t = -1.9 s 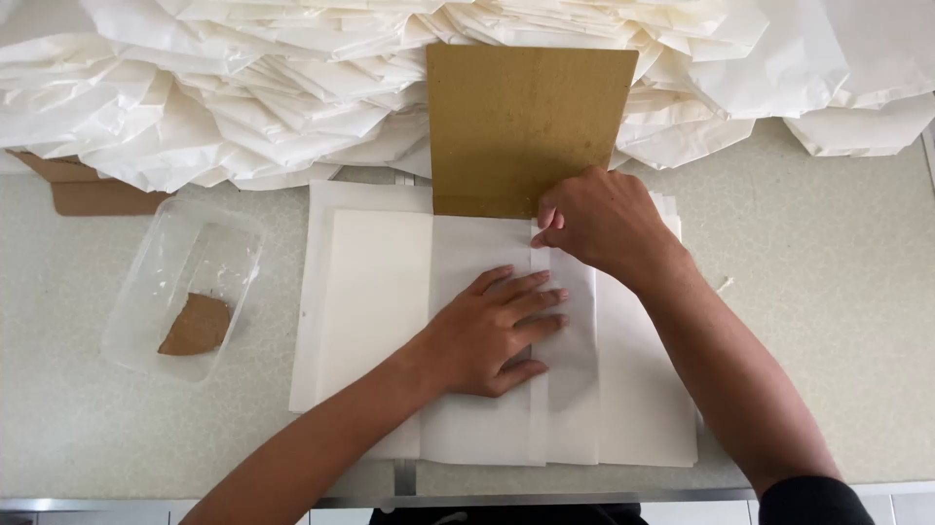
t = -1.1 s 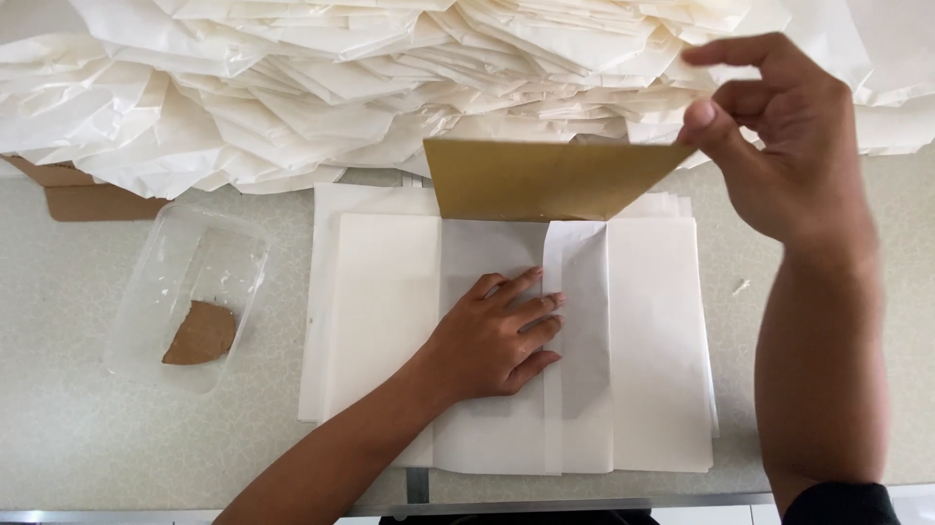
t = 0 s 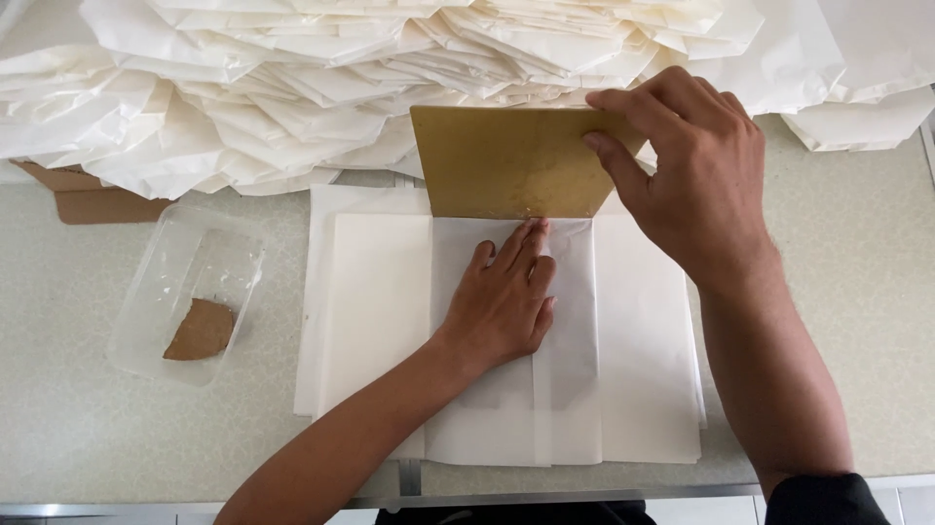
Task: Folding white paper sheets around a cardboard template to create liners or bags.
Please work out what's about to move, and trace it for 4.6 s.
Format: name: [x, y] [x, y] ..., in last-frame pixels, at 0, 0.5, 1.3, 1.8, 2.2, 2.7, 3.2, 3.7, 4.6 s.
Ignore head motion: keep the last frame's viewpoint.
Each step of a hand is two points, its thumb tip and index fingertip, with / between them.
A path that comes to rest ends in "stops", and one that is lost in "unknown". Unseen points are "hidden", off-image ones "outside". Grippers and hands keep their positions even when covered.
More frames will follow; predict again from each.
brown cardboard template: [519, 165] [521, 157] [518, 198] [520, 260] [515, 264] [512, 266] [557, 262] [504, 206] [513, 330]
white paper sheet folded into a bag: [517, 367] [517, 367] [517, 367] [517, 367] [517, 367] [510, 415] [552, 456] [552, 392] [669, 235]
left hand: [548, 298]/[537, 269] [543, 296]/[537, 258] [551, 313]/[534, 259] [541, 369]/[558, 362] [543, 360]/[537, 314] [468, 293]/[435, 231] [484, 263]/[444, 201] [425, 233]/[405, 220] [412, 237]/[501, 253]
right hand: [594, 128]/[595, 97] [599, 131]/[607, 81] [613, 229]/[604, 204] [608, 298]/[593, 244] [573, 216]/[603, 181] [554, 202]/[594, 154] [612, 171]/[614, 137] [602, 187]/[599, 104] [513, 225]/[494, 218]

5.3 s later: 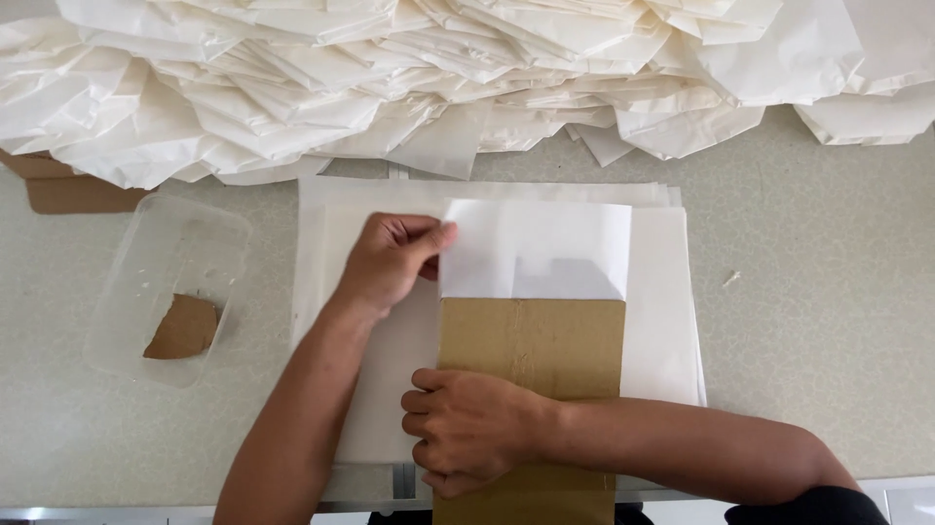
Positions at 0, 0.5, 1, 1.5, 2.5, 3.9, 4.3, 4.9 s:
brown cardboard template: [532, 372] [536, 365] [502, 344] [515, 355] stops
white paper sheet folded into a bag: [535, 252] [539, 245] [473, 176] [477, 176] [490, 205] [492, 201] [497, 199] [528, 199]
left hand: [457, 226]/[419, 262] [458, 219]/[458, 229] [420, 221]/[393, 193] [464, 233]/[434, 204] [466, 236]/[449, 226] [466, 240]/[462, 231] [471, 238]/[466, 230] [517, 223]/[513, 223]
right hand: [419, 474]/[453, 446] [430, 471]/[459, 443] [505, 219]/[506, 189] [524, 210]/[542, 186] [556, 188]/[542, 169] [546, 236]/[554, 203] [551, 227]/[555, 201] [552, 226]/[551, 209]

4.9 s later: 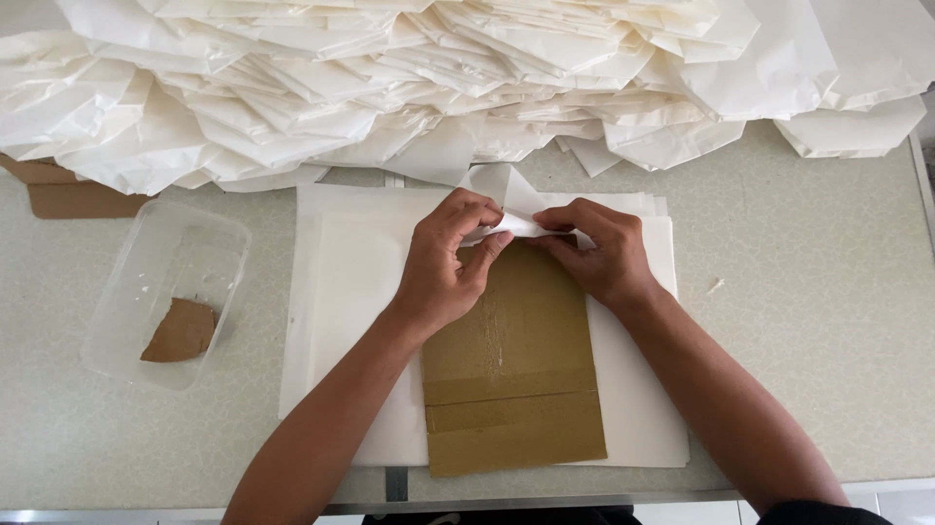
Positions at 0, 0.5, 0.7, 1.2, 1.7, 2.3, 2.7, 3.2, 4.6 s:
white paper sheet folded into a bag: [511, 209] [496, 220] [496, 218] [493, 239] [496, 242] [503, 247] [506, 247] [498, 252] [498, 253]
left hand: [508, 233]/[505, 233] [463, 259]/[457, 242] [462, 253]/[462, 244] [472, 273]/[466, 263] [475, 288]/[473, 284] [471, 272]/[465, 278] [462, 279]/[459, 283] [497, 312]/[485, 266] [478, 197]/[482, 169]
right hand: [542, 236]/[541, 219] [523, 249]/[522, 235] [538, 242]/[528, 231] [525, 261]/[514, 259] [514, 288]/[498, 285] [504, 310]/[501, 315] [506, 338]/[503, 311] [509, 267]/[508, 245] [498, 289]/[497, 206]

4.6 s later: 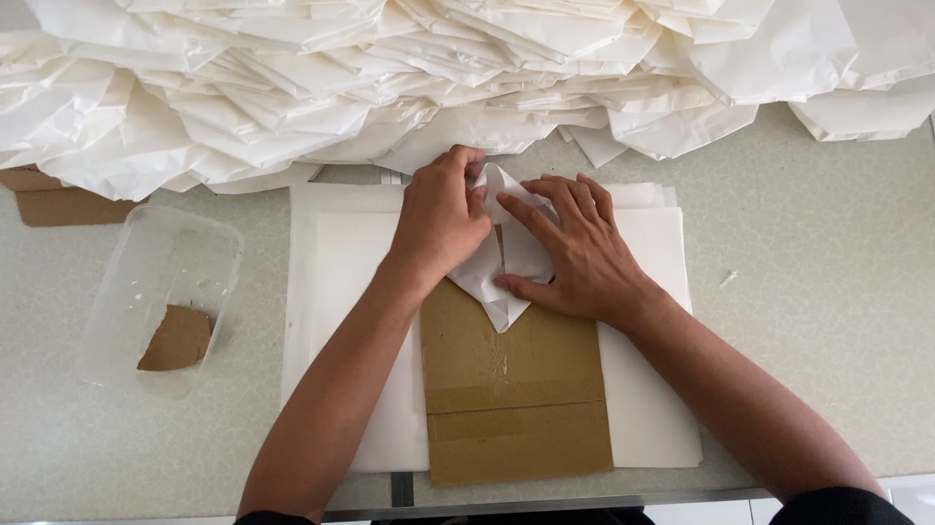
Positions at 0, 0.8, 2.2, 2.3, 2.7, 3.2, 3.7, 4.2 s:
white paper sheet folded into a bag: [500, 248] [497, 247] [500, 264] [501, 266] [503, 268] [501, 266] [500, 264] [500, 253]
left hand: [477, 190]/[480, 161] [466, 237]/[451, 209] [458, 238]/[470, 228] [460, 240]/[471, 231] [467, 241]/[485, 234] [453, 262]/[461, 277] [476, 311]/[469, 287] [481, 285]/[471, 288]
right hand: [500, 286]/[497, 199] [499, 274]/[520, 218] [525, 230]/[517, 230] [526, 234]/[517, 235] [530, 242]/[515, 243] [532, 263]/[511, 260] [519, 307]/[509, 268] [519, 276]/[522, 270]

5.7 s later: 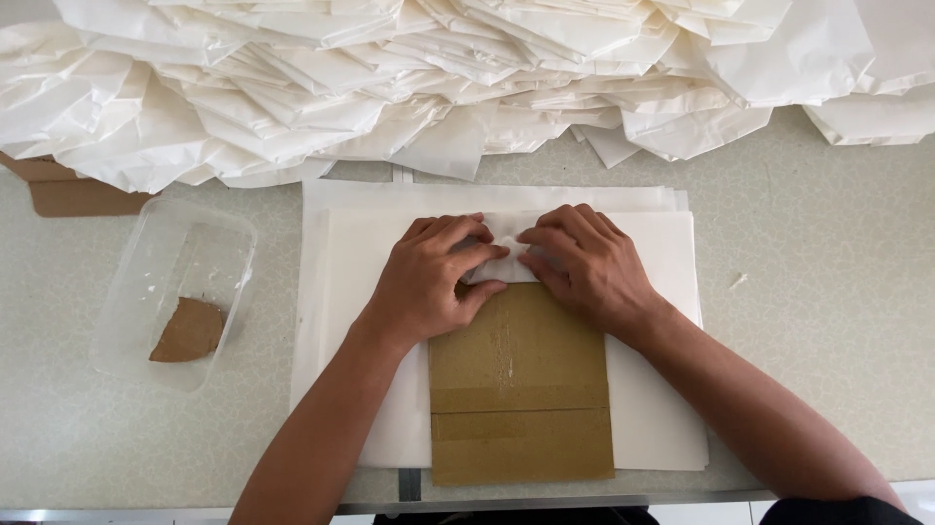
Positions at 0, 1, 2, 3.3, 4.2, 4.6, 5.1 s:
brown cardboard template: [519, 370] [519, 370] [520, 336] [528, 347] [529, 375] [499, 192] [579, 229]
white paper sheet folded into a bag: [511, 251] [511, 225] [525, 199] [505, 211] [527, 250] [403, 100] [308, 149]
left hand: [503, 285]/[503, 258] [491, 210]/[488, 202] [487, 181]/[492, 200] [475, 167]/[460, 212] [507, 244]/[496, 260] [376, 97]/[341, 148] [126, 66]/[128, 77]
right hand: [529, 250]/[528, 241] [513, 227]/[516, 203] [567, 173]/[545, 171] [534, 172]/[539, 200] [532, 167]/[531, 138] [593, 104]/[577, 90] [622, 104]/[630, 142]

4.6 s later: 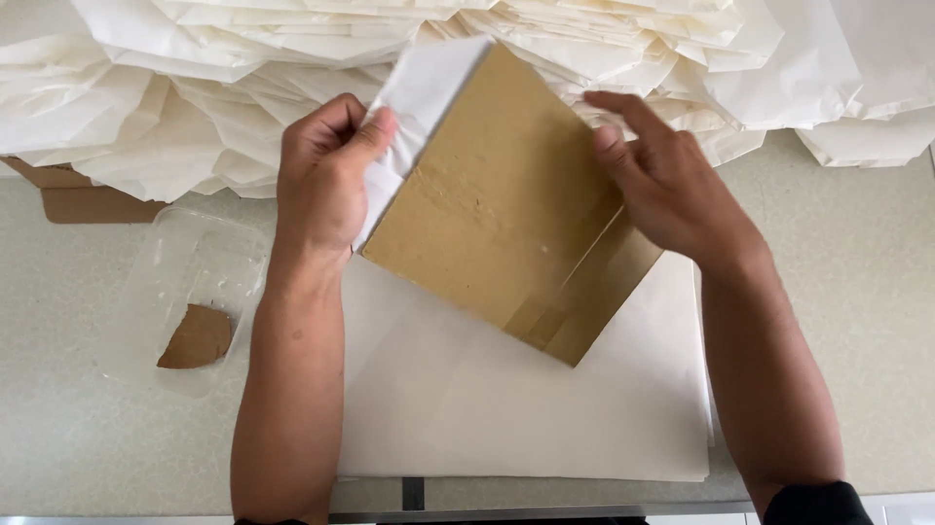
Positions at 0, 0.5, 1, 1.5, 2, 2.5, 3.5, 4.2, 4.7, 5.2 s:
brown cardboard template: [511, 207] [586, 243] [412, 347] stops
white paper sheet folded into a bag: [416, 117] [321, 161] [537, 327] [541, 313] [543, 311] [531, 305] [528, 293] outside outside outside
left hand: [390, 114]/[355, 161] [152, 81]/[153, 91] [474, 183]/[431, 225] [527, 244]/[497, 240] [500, 218]/[476, 241] [522, 255]/[463, 230] [500, 258]/[481, 206] unknown
right hand: [598, 125]/[580, 109] [624, 124]/[630, 160] [635, 102]/[585, 147] [547, 212]/[554, 229] [571, 184]/[574, 213] [580, 171]/[595, 190] [570, 212]/[598, 230] outside unknown

